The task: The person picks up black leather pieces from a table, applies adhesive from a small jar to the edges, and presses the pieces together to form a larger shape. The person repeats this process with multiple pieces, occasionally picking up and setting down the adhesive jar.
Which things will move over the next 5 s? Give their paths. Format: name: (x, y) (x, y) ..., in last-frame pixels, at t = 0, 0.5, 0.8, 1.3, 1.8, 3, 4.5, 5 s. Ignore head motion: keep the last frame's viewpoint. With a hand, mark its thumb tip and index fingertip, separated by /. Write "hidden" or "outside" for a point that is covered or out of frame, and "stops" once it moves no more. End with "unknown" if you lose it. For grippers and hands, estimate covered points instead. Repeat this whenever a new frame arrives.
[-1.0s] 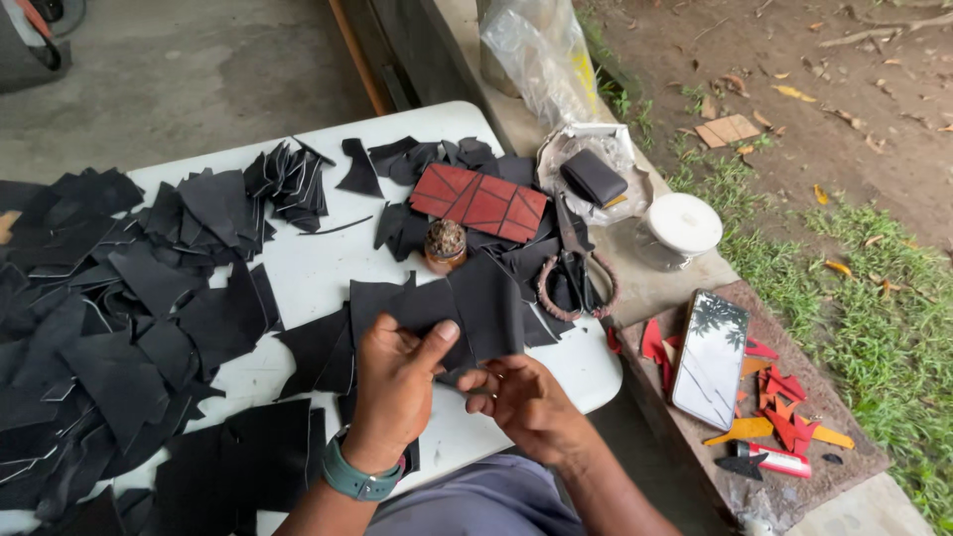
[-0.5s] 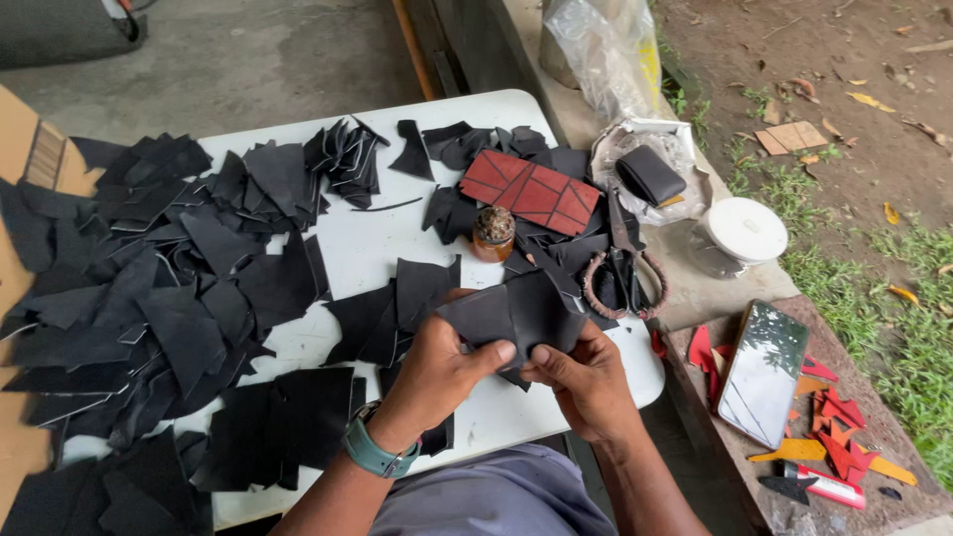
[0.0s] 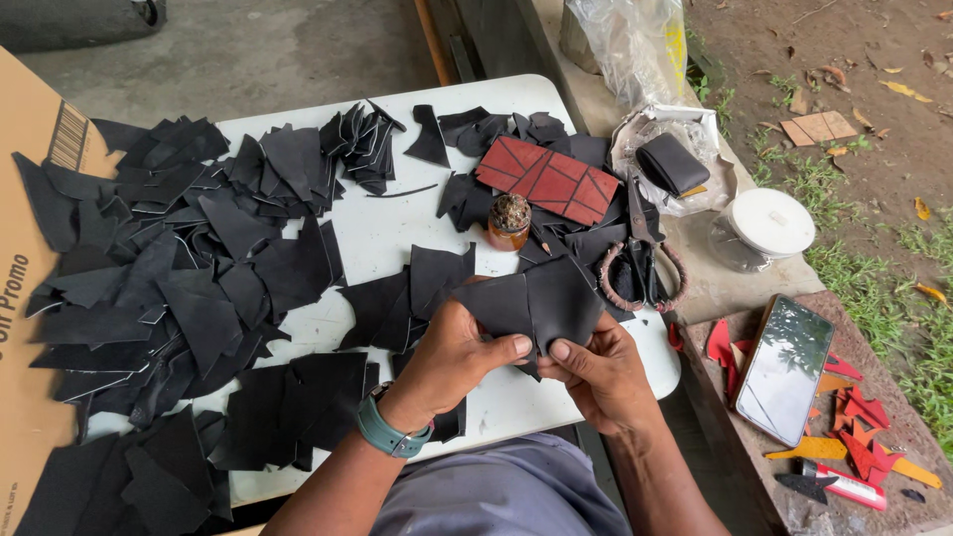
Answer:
joined black leather piece: (532, 305) (534, 307) (536, 299) (537, 298) (535, 308) (526, 338) (537, 260) (597, 234)
scissors with wrapped handles: (640, 241) (640, 241) (640, 241) (640, 241) (640, 241) (640, 241) (678, 286) (614, 334)
left hand: (529, 342)/(529, 304) (524, 336)/(514, 293) (527, 342)/(517, 292) (523, 338)/(515, 293) (521, 334)/(501, 317) (515, 330)/(510, 307) (533, 299)/(556, 233) (594, 270)/(623, 189)
right hand: (558, 342)/(557, 320) (554, 342)/(555, 320) (556, 335)/(560, 314) (545, 341)/(550, 316) (539, 361)/(573, 282) (534, 361)/(543, 306) (650, 354)/(665, 310) (577, 346)/(582, 352)

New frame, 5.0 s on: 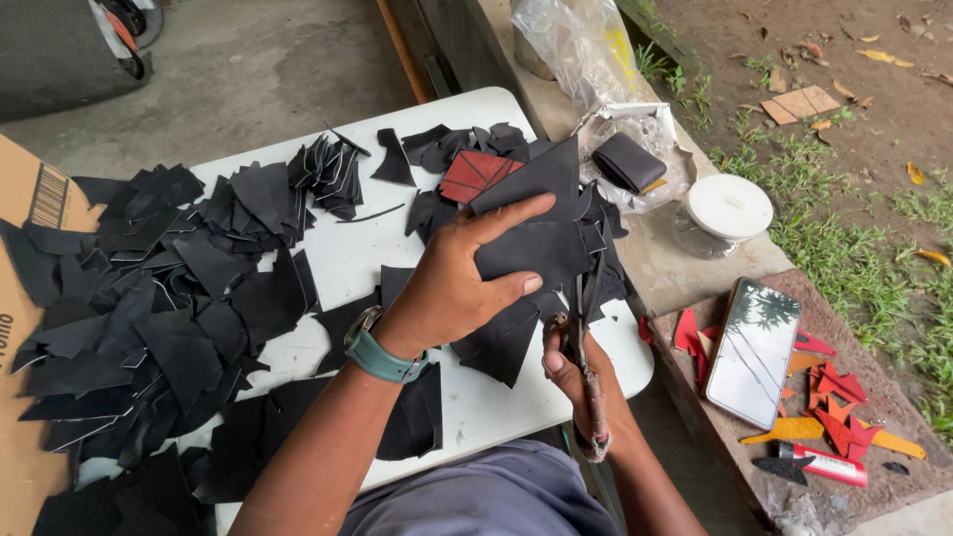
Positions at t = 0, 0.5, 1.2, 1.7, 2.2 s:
joined black leather piece: (532, 246) (533, 251) (533, 252) (535, 254) (554, 267)
left hand: (535, 281)/(549, 200) (540, 287)/(554, 209) (537, 287)/(551, 212) (539, 291)/(556, 215) (552, 315)/(573, 240)
right hand: (544, 355)/(553, 360) (536, 343)/(551, 354) (534, 342)/(550, 355) (541, 346)/(548, 372) (550, 337)/(557, 352)

